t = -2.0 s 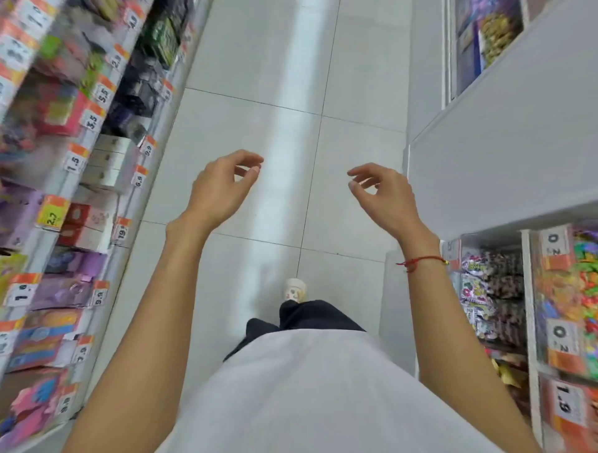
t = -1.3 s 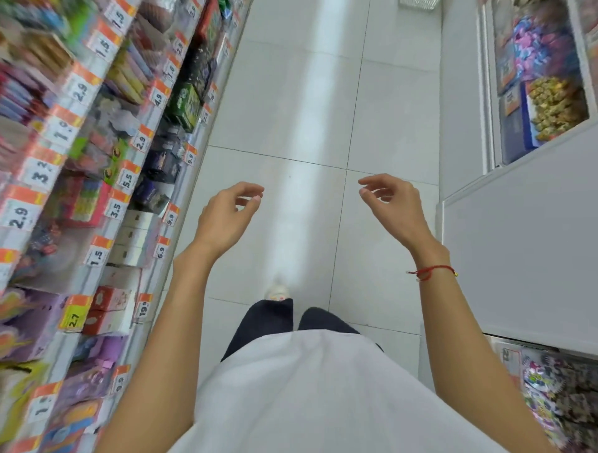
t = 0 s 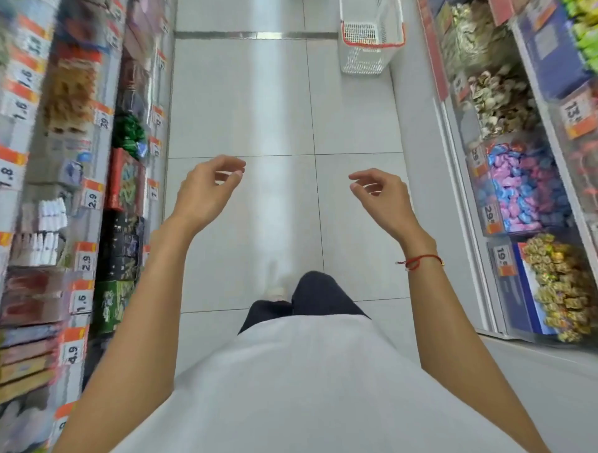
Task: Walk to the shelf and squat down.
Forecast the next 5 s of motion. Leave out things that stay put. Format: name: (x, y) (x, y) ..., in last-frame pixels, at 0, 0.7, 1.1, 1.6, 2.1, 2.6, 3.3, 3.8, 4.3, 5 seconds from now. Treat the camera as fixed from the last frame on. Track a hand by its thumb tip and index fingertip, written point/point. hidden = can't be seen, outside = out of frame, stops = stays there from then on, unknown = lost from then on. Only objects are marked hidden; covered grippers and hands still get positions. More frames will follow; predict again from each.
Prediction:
left hand: (240, 173)/(248, 168) outside outside outside outside outside outside outside outside outside
right hand: (354, 185)/(348, 180) outside outside outside outside outside outside outside outside outside

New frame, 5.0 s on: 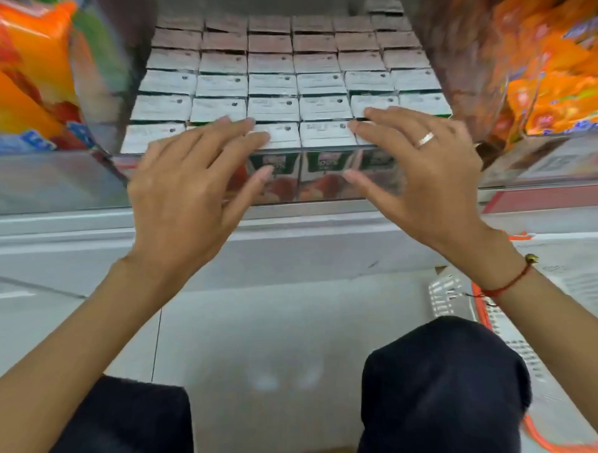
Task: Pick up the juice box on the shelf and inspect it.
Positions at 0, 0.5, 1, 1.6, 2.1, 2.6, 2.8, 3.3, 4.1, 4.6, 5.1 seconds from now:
small apple juice carton: (149, 139) (149, 139) (149, 139) (161, 139) (124, 71) (259, 217) (293, 219) (278, 211) (259, 254) (268, 236) (280, 246)
left hand: (262, 159)/(256, 132) (262, 160)/(256, 132) (99, 129)/(65, 61) (98, 136)/(70, 71) (49, 145)/outside (246, 203)/(265, 190) (279, 204)/(288, 187) (260, 197)/(278, 175) (281, 274)/(246, 218) (264, 235)/(274, 208) (267, 241)/(273, 218)
right hand: (349, 160)/(356, 124) (346, 165)/(355, 125) (175, 124)/(176, 107) (163, 148)/(165, 118) (129, 21)/outside (268, 160)/(253, 168) (301, 178)/(284, 176) (298, 193)/(267, 165) (270, 226)/(278, 190) (289, 259)/(284, 207) (270, 276)/(304, 211)

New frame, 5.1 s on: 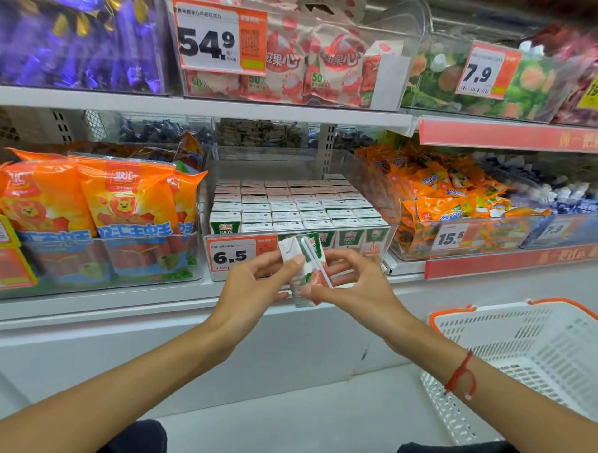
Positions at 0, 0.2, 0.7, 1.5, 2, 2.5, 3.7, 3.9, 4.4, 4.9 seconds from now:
small apple juice carton: (306, 270) (302, 269) (304, 259) (298, 268) (310, 243) (238, 207) (223, 231) stops
small apple juice carton: (225, 223) (225, 223) (225, 223) (225, 223) (225, 223) (225, 223) (225, 223) (225, 223) (229, 219) (247, 176)
left hand: (302, 259)/(304, 248) (308, 268)/(303, 247) (298, 275)/(302, 237) (288, 247)/(287, 265) (278, 224)/(288, 218) (240, 202)/(218, 162) (198, 237)/(200, 216) (201, 248)/(195, 216) (203, 239)/(191, 208) (209, 223)/(199, 192)
right hand: (301, 290)/(315, 256) (299, 289)/(309, 254) (325, 250)/(318, 251) (312, 244)/(313, 276) (302, 260)/(312, 234) (274, 249)/(289, 203) (273, 226)/(274, 214) (230, 208)/(228, 203) (221, 222)/(220, 210) (249, 157)/(250, 149)

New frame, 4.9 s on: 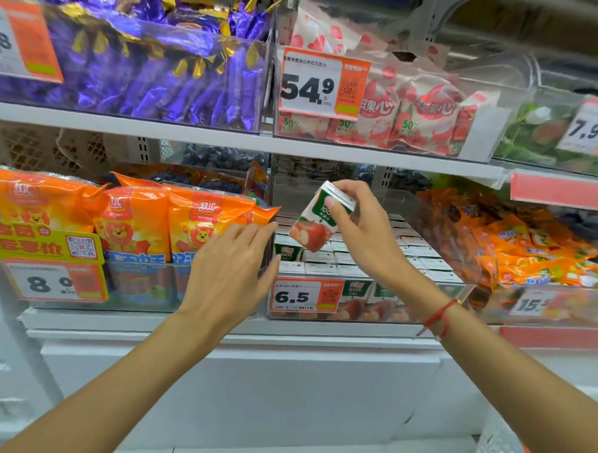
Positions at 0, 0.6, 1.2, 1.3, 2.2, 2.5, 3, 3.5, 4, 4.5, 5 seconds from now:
small apple juice carton: (322, 217) (373, 329) (376, 335) (376, 333) (349, 336) (354, 354) (350, 327) (350, 316) (350, 323) (364, 318) (341, 302)
left hand: (278, 261)/(271, 228) (370, 321)/(374, 292) (372, 329)/(364, 315) (373, 326)/(359, 307) (358, 323)/(354, 318) (363, 341)/(370, 324) (337, 314)/(346, 305) (346, 313)/(350, 307) (363, 325)/(348, 304) (362, 340)/(363, 294) (346, 297)/(327, 260)
right hand: (330, 199)/(329, 190) (382, 292)/(374, 287) (384, 302)/(363, 303) (389, 303)/(366, 299) (357, 337)/(351, 306) (367, 323)/(356, 316) (349, 345)/(355, 316) (367, 329)/(354, 316) (347, 353)/(359, 308) (387, 321)/(375, 318) (357, 341)/(358, 281)

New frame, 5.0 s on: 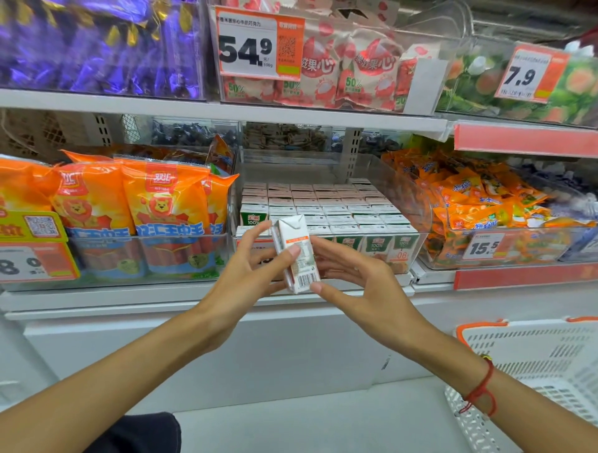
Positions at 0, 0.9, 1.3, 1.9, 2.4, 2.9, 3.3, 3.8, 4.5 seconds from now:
small apple juice carton: (295, 254) (301, 254) (307, 251) (304, 251) (307, 279) (325, 264) (318, 243) (251, 198) (253, 221)
left hand: (297, 248)/(283, 218) (299, 240)/(285, 226) (305, 246)/(291, 227) (297, 249)/(281, 210) (294, 262)/(297, 272) (313, 279)/(315, 248) (303, 258)/(301, 218) (243, 237)/(235, 199) (240, 238)/(228, 201)
right hand: (310, 287)/(309, 234) (312, 272)/(300, 276) (301, 293)/(323, 254) (329, 262)/(321, 234) (325, 260)/(313, 271) (321, 283)/(316, 248) (317, 261)/(317, 215) (256, 205)/(248, 170) (262, 219)/(251, 214)

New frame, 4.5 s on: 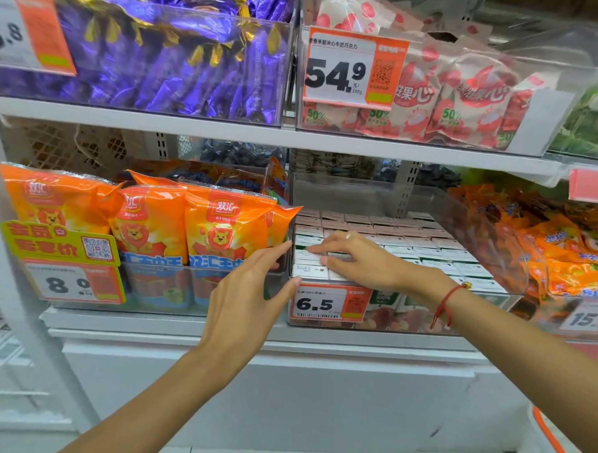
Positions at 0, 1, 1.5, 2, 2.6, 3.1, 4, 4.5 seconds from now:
small apple juice carton: (308, 242) (314, 234) (401, 304) (405, 362) (395, 344) (388, 347) (391, 332) (383, 339)
left hand: (299, 280)/(289, 235) (301, 277)/(292, 235) (350, 279)/(350, 262) (404, 343)/(389, 333) (388, 330)/(382, 319) (391, 325)/(382, 328) (385, 313)/(394, 310) (387, 332)/(387, 315)
right hand: (319, 255)/(306, 248) (308, 235)/(310, 222) (409, 257)/(395, 261) (432, 339)/(408, 335) (406, 370)/(390, 338) (385, 387)/(396, 339) (398, 374)/(386, 334) (386, 369)/(393, 338)

